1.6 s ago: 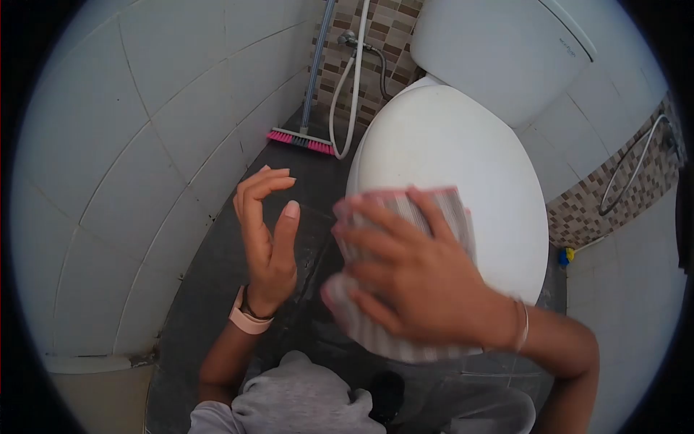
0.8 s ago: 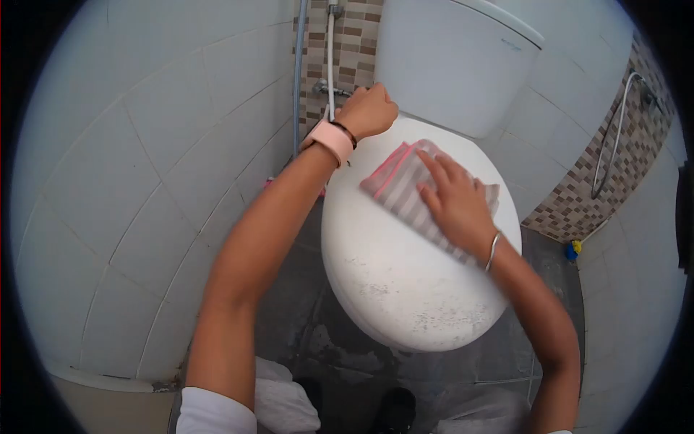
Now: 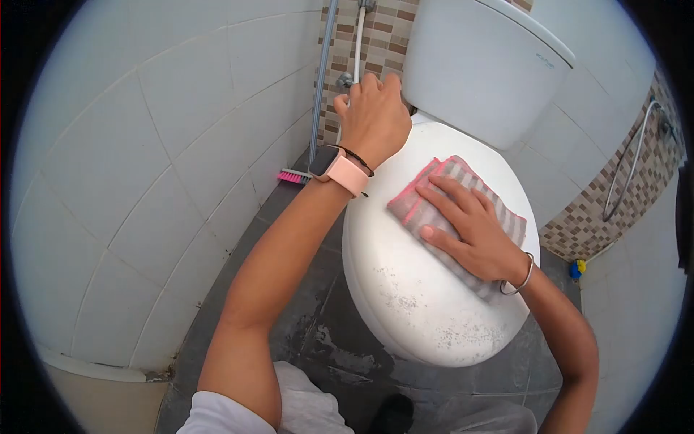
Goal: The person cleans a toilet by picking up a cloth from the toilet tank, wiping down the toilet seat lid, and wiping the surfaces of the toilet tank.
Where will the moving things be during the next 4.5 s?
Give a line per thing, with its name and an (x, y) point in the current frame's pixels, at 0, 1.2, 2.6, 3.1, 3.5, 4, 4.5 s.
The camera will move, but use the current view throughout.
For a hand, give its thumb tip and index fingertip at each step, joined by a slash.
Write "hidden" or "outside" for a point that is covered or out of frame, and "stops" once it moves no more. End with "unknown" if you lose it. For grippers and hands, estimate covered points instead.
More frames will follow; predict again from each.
gray striped cloth with pink trim: (458, 222) (425, 185) (442, 301) (484, 290) (478, 176) (409, 211) (420, 162)
left hand: (391, 105)/(393, 89) (388, 92)/(391, 90) (387, 113)/(398, 123) (380, 100)/(401, 113) (363, 91)/(389, 100) (349, 82)/(366, 87) (353, 88)/(369, 94)
right hand: (423, 237)/(424, 191) (381, 190)/(377, 159) (371, 346)/(359, 308) (470, 337)/(466, 289) (461, 158)/(463, 139) (358, 228)/(356, 204) (380, 151)/(382, 147)

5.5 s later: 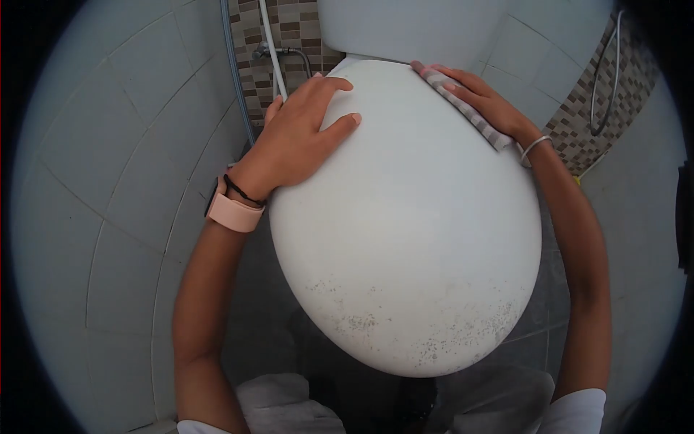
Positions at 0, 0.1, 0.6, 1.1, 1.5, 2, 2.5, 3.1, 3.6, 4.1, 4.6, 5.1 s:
gray striped cloth with pink trim: (464, 106) (481, 117) (497, 264) (440, 115) (415, 236) (475, 297) (352, 194) (416, 102) (423, 83) (424, 81) (420, 95) (433, 89)
left hand: (351, 120)/(341, 88) (353, 117)/(344, 89) (347, 118)/(336, 90) (339, 108)/(321, 82) (323, 94)/(315, 73) (319, 89)/(315, 75) (215, 35)/(246, 29) (354, 130)/(350, 89) (351, 130)/(350, 94) (346, 141)/(345, 109) (349, 134)/(351, 101) (322, 24)/(309, 22)
right hand: (448, 85)/(440, 70) (469, 96)/(461, 81) (482, 291)/(483, 234) (400, 103)/(393, 79) (355, 276)/(345, 196) (460, 387)/(435, 349) (294, 255)/(270, 189) (377, 108)/(370, 76) (384, 103)/(373, 74) (380, 92)/(369, 69) (378, 109)/(364, 92) (407, 95)/(387, 76)

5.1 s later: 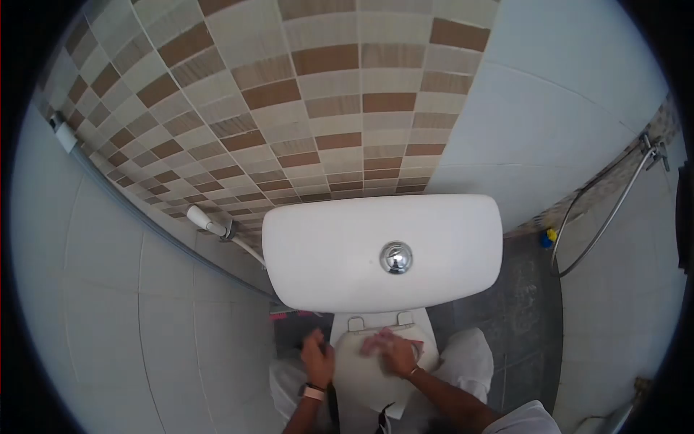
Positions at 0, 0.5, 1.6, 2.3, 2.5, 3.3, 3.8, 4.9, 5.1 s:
gray striped cloth with pink trim: (395, 346) (469, 275) (445, 252) (436, 273) (422, 277) (492, 280) (480, 244) (448, 282) (428, 274)
left hand: (332, 348)/(321, 335) (290, 267)/(275, 241) (302, 261)/(294, 241) (304, 258)/(299, 242) (312, 264)/(308, 248) (448, 277)/(457, 256) (465, 282)/(460, 250) (449, 296)/(458, 250) (455, 294)/(460, 251)
right hand: (381, 354)/(370, 346) (454, 334)/(474, 279) (422, 264)/(428, 222) (397, 295)/(408, 274) (380, 313)/(382, 294) (470, 295)/(487, 272) (496, 223)/(480, 204) (441, 284)/(449, 266) (437, 271)/(437, 263)

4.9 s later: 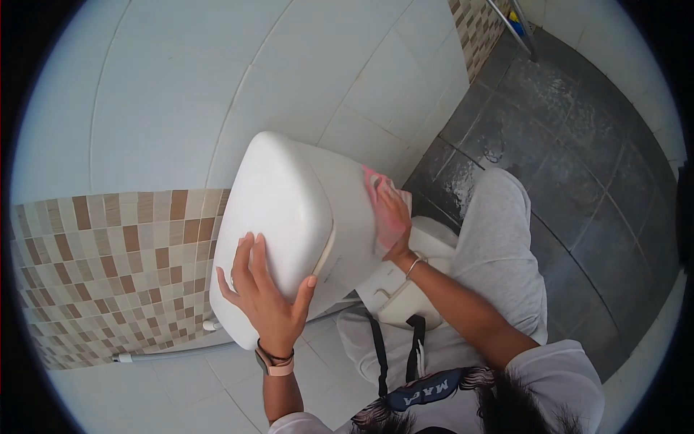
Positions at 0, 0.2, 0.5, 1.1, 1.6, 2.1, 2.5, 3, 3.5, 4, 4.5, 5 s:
gray striped cloth with pink trim: (388, 210) (389, 205) (357, 196) (390, 197) (350, 225) (369, 266) (321, 294) (381, 267) (321, 285) (334, 305) (286, 332) (261, 341)
left hand: (315, 273)/(258, 238) (309, 272)/(257, 238) (285, 269)/(255, 237) (288, 262)/(254, 236) (285, 267)/(253, 236) (295, 264)/(258, 238) (237, 339)/(218, 331) (237, 333)/(221, 324) (242, 338)/(217, 330) (238, 365)/(228, 350) (292, 359)/(290, 347) (260, 344)/(255, 337)
right hand: (373, 225)/(376, 192) (392, 196)/(392, 184) (329, 186)/(328, 153) (392, 181)/(385, 178) (334, 245)/(335, 207) (346, 293)/(341, 293) (309, 321)/(296, 334) (369, 274)/(357, 285) (329, 310)/(317, 306) (332, 316)/(314, 317) (300, 343)/(284, 345) (230, 352)/(220, 349)

